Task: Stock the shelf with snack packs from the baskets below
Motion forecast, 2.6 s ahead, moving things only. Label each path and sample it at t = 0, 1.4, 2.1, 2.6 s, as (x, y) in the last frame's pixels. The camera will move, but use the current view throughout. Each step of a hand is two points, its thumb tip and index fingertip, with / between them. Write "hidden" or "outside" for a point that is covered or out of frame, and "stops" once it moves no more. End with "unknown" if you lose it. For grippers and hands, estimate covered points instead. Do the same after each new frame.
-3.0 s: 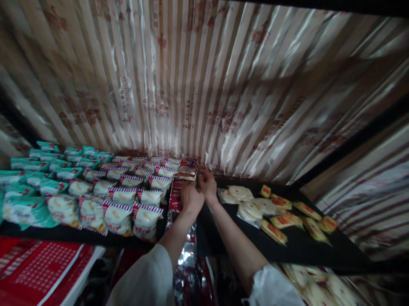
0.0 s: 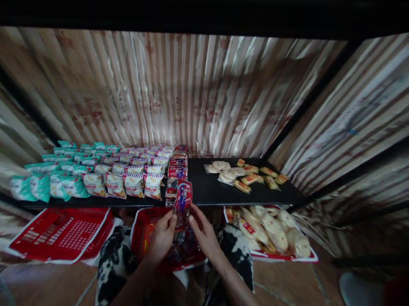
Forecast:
red and silver foil snack pack: (183, 204) (185, 157) (182, 155) (182, 154)
left hand: (176, 215)/(181, 210) (184, 167)/(186, 159) (180, 161)/(183, 155) (182, 163)/(183, 158)
right hand: (191, 217)/(190, 203) (187, 155)/(185, 156) unknown

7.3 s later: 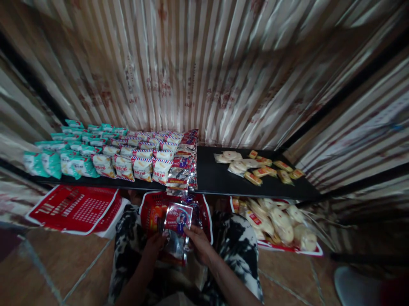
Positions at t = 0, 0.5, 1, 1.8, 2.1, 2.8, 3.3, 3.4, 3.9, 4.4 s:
red and silver foil snack pack: (177, 230) (191, 216) (196, 168) (191, 145) (189, 147) (187, 149) (185, 152) stops
left hand: (169, 233)/(170, 237) (181, 220)/(180, 215) (197, 190)/(201, 174) (191, 159)/(194, 149) (189, 161)/(192, 151) (188, 172)/(189, 162) (169, 186)/(168, 187) (169, 183)/(169, 185) (175, 177)/(175, 182) (181, 179)/(180, 177)
right hand: (184, 226)/(181, 228) (201, 211)/(196, 214) (205, 161)/(202, 167) (198, 140)/(198, 140) (195, 142)/(195, 141) (185, 150)/(184, 150) (182, 155)/(185, 150) (182, 155)/(185, 151) (185, 156)/(187, 151) (185, 157)/(186, 151)

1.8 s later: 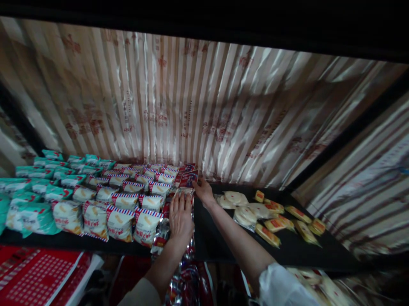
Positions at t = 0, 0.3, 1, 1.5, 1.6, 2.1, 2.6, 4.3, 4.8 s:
red and silver foil snack pack: (185, 188) (183, 189) (179, 194) (178, 195) (178, 195) (180, 195) stops
left hand: (185, 209)/(189, 194) (181, 211)/(186, 197) (180, 230)/(181, 213) (151, 255)/(151, 253) (153, 251)/(152, 251) (162, 244)/(161, 246) (170, 245)/(169, 236) (181, 212)/(176, 202) (179, 197)/(171, 196)
right hand: (193, 182)/(193, 181) (190, 184)/(190, 181) (177, 194)/(176, 193) (174, 200)/(178, 193) (174, 200)/(178, 193) (177, 201)/(180, 193) (178, 202)/(180, 193) (179, 207)/(178, 197) (180, 208)/(178, 196)

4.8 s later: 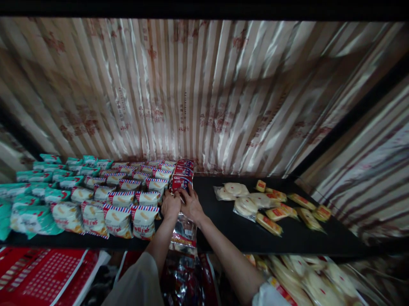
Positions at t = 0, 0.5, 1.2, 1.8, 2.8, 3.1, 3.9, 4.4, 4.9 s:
left hand: (176, 192)/(169, 191) (177, 194)/(169, 189) (177, 194)/(173, 190) (176, 193)/(170, 190) (175, 195)/(168, 190) (175, 195)/(169, 191) (175, 193)/(168, 189) (172, 195)/(169, 193) (174, 200)/(167, 194)
right hand: (178, 202)/(176, 191) (196, 195)/(197, 190) (195, 194)/(189, 189) (201, 186)/(190, 184) (200, 171)/(187, 171) (205, 181)/(194, 179) (197, 190)/(192, 186) (192, 191)/(192, 183) (191, 191)/(191, 182)

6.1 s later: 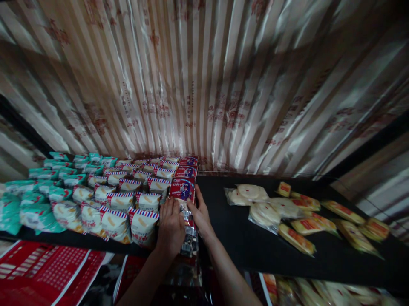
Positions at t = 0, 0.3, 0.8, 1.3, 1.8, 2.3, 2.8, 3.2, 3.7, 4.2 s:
red and silver foil snack pack: (181, 197) (183, 194) (184, 190) (180, 195) (179, 201) (175, 201) stops
left hand: (179, 213)/(178, 201) (189, 186)/(186, 178) (190, 179)/(184, 174) (194, 214)/(193, 200) (165, 285)/(164, 259) (163, 275)/(160, 248) (149, 302)/(152, 273) outside unknown
right hand: (188, 198)/(196, 185) (188, 198)/(195, 184) (187, 200)/(193, 185) (192, 198)/(195, 187) (197, 205)/(197, 196) unknown

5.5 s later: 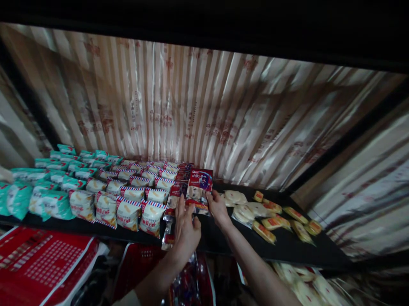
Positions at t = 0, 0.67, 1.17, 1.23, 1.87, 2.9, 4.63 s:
red and silver foil snack pack: (199, 189) (188, 170) (186, 169) (187, 169) (187, 168) (185, 174) (181, 180)
left hand: (194, 220)/(196, 206) (189, 186)/(187, 176) (187, 183)/(187, 175) (188, 183)/(187, 176) (187, 186)/(189, 177) (197, 197)/(198, 189) (143, 291)/(149, 302)
right hand: (206, 191)/(204, 191) (194, 171)/(195, 170) (193, 169)/(196, 166) (193, 169)/(196, 166) unknown

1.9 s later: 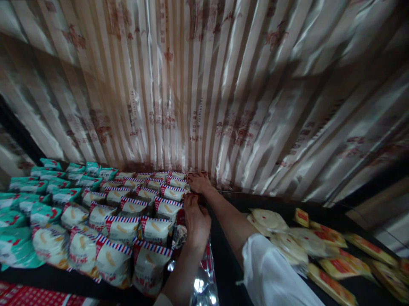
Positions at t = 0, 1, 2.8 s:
red and silver foil snack pack: (197, 183) (194, 192) (190, 207)
left hand: (199, 209)/(201, 196) (217, 233)/(217, 217) outside

